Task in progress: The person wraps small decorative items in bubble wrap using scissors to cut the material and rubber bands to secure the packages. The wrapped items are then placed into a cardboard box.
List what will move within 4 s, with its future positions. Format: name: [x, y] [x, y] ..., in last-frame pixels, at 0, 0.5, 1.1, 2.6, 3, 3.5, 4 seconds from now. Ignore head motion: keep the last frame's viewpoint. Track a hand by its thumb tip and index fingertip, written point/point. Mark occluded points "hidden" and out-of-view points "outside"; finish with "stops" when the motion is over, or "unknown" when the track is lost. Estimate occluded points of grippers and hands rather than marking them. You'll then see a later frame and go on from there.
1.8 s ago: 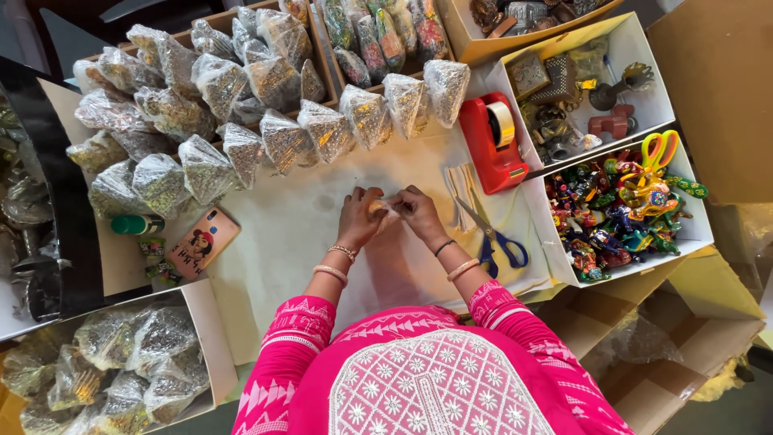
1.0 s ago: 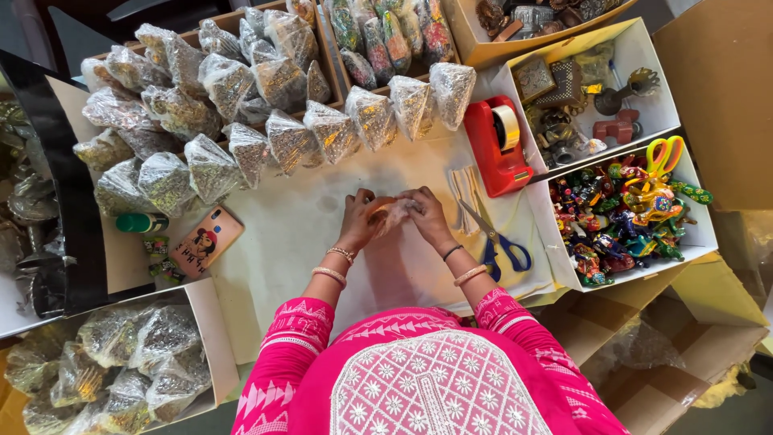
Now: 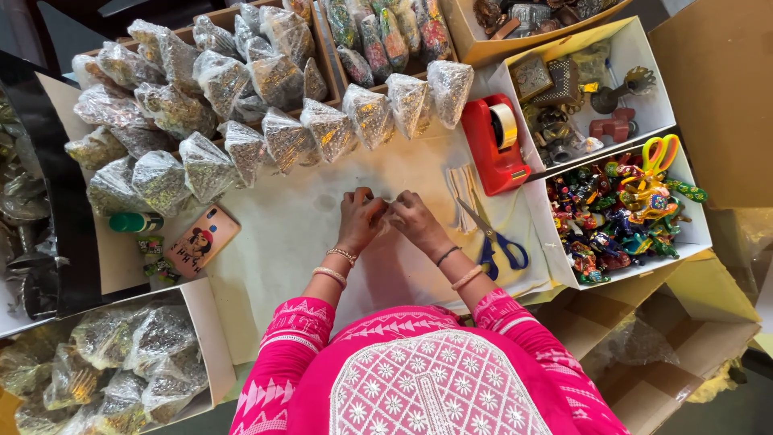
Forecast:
right hand: [392, 220]/[391, 208] [392, 209]/[391, 201] [395, 208]/[398, 195] [394, 209]/[396, 194] [394, 209]/[399, 205] [396, 212]/[401, 207] [394, 200]/[402, 200]

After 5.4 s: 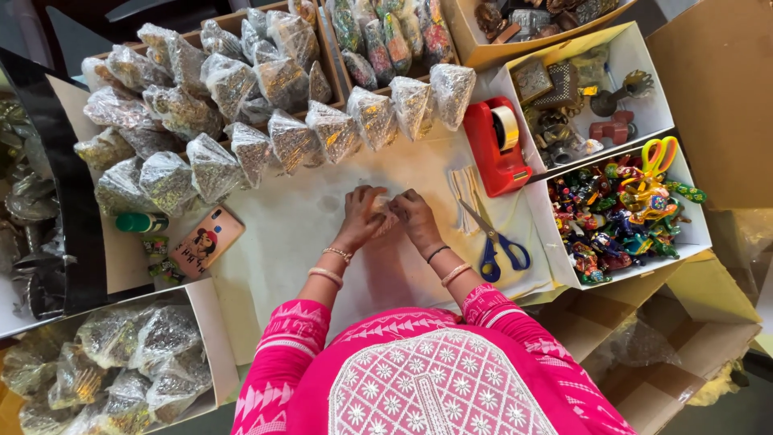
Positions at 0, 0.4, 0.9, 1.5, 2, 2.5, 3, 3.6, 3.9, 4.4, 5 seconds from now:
left hand: [383, 216]/[384, 193] [383, 218]/[385, 205] [382, 215]/[387, 203] [391, 213]/[391, 206] [391, 213]/[393, 206] [391, 212]/[393, 206] [392, 213]/[392, 207] [393, 214]/[394, 204] [392, 213]/[393, 202] [393, 212]/[391, 201] [397, 206]/[389, 197]
right hand: [395, 210]/[394, 204] [393, 212]/[393, 206] [393, 209]/[395, 200] [466, 175]/[469, 168] [528, 161]/[533, 160] [541, 174]/[547, 173] [512, 196]/[511, 201] [397, 199]/[400, 199] [396, 200]/[400, 200] [395, 201]/[401, 193] [398, 212]/[405, 189]

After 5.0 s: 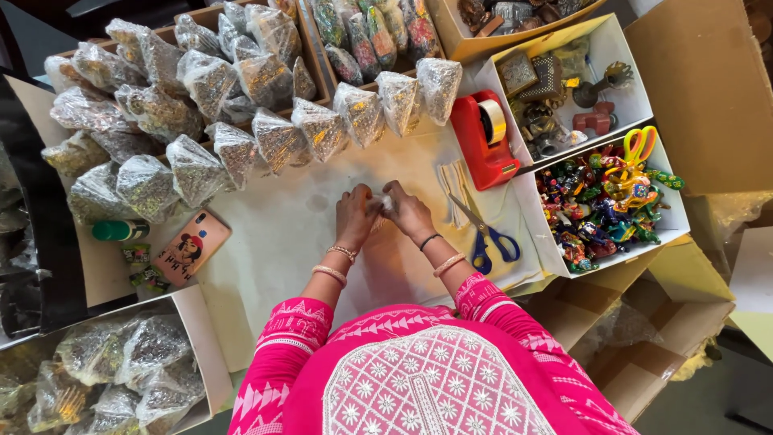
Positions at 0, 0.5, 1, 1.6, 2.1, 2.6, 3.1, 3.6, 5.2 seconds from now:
bubble-wrapped ornament: [379, 207] [382, 208] [383, 210] [381, 205] [367, 222] [355, 215] [326, 226] [273, 245] [136, 146]
left hand: [380, 208]/[372, 199] [379, 206]/[376, 204] [380, 205]/[376, 201] [376, 197]/[371, 194] [355, 199]/[369, 210] [334, 211]/[348, 201] [304, 225]/[314, 213] [253, 247]/[262, 235] [125, 131]/[127, 128]
right hand: [382, 213]/[388, 190] [382, 215]/[387, 196] [387, 218]/[389, 201] [386, 214]/[386, 194] [379, 224]/[374, 208] [386, 198]/[373, 203] [399, 224]/[396, 216] stops

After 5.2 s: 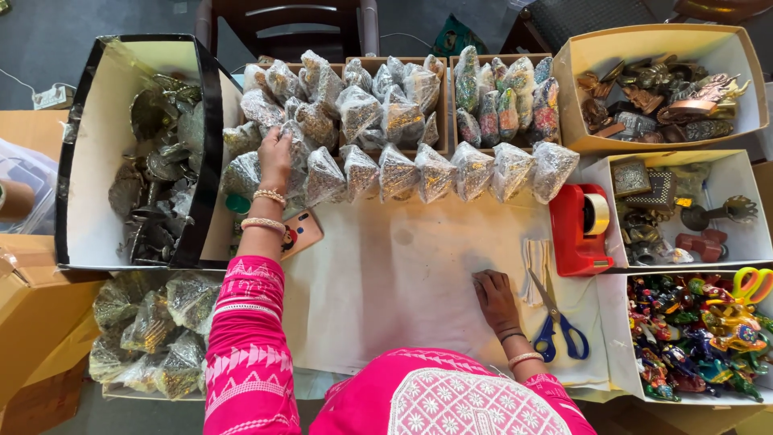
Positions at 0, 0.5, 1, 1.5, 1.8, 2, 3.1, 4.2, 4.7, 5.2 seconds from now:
bubble-wrapped ornament: [294, 145] [294, 143] [282, 132] [294, 142] stops
left hand: [288, 132]/[288, 130] [286, 130]/[282, 136] [263, 121]/[255, 116] [281, 134]/[275, 131] [280, 132]/[273, 128] [271, 129]/[265, 124] [170, 185]/[165, 187] [206, 229]/[196, 202] [193, 223]/[198, 212] [159, 179]/[149, 184]

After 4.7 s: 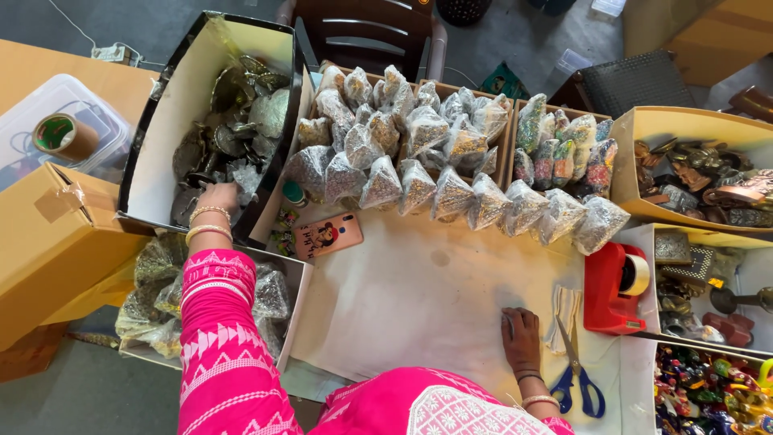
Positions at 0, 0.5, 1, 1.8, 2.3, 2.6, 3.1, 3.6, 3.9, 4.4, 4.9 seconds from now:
metal ornament with round scalloped base: hidden [221, 147] [219, 178] [436, 292] [468, 304] [473, 308] [483, 301] [479, 302] [477, 303] [463, 299] [434, 317]
crumpled scrap of white wrapping: hidden hidden hidden hidden hidden hidden hidden hidden [237, 220] [217, 208] [309, 213]
left hand: [229, 198]/[237, 189] [216, 148]/[205, 151] [210, 155]/[208, 161] [411, 261]/[405, 257] [233, 161]/[230, 137] [242, 151]/[240, 147] [246, 179]/[264, 168] [264, 203]/[265, 199] [222, 196]/[222, 194] [210, 195]/[220, 190] [310, 214]/[317, 196]
right hand: [505, 320]/[505, 310] [505, 317]/[506, 307] [506, 316]/[506, 306] [441, 296]/[441, 281] [479, 291]/[475, 296] [486, 293]/[482, 298] [495, 288]/[489, 290] [493, 288]/[488, 292] [491, 288]/[486, 294] [475, 292]/[475, 295] [481, 310]/[483, 294]

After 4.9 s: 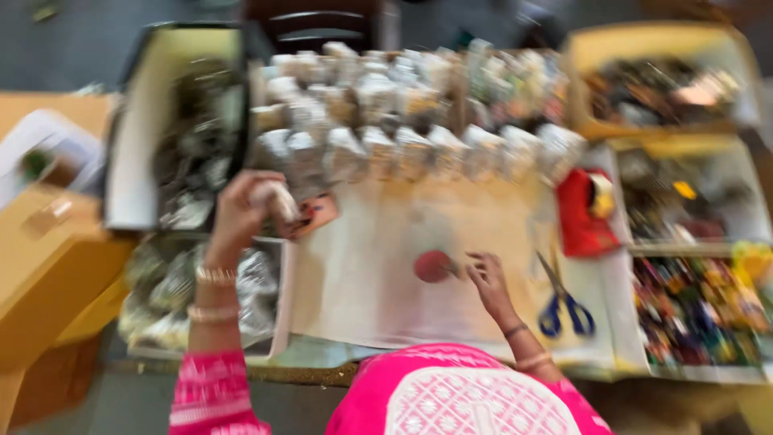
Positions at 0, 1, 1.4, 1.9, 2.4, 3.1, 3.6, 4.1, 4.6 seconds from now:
metal ornament with round scalloped base: [434, 266] [434, 266] [434, 266] [434, 266] [440, 275] [432, 269] [438, 267] [448, 274] [448, 257]
crumpled scrap of white wrapping: [278, 201] outside hidden hidden hidden hidden hidden hidden hidden
blue-handled scissors: [560, 294] [560, 294] [560, 294] [560, 294] [560, 294] [588, 345] [587, 337] stops
bundle of white paper strips: [558, 264] [558, 264] [558, 264] [558, 264] [558, 264] [558, 264] [541, 264] [451, 247] [464, 264]
left hand: [279, 202]/[283, 183] [497, 311]/[509, 298] [453, 292]/[460, 282] [420, 287]/[416, 271] [429, 273]/[437, 269] [418, 267]/[418, 251] [426, 261]/[424, 254] [444, 261]/[449, 259] [438, 252]/[440, 244]
right hand: [468, 271]/[468, 256] outside outside outside outside [572, 341]/[587, 328] [529, 289]/[542, 266] [464, 266]/[460, 256] [462, 272]/[464, 267]

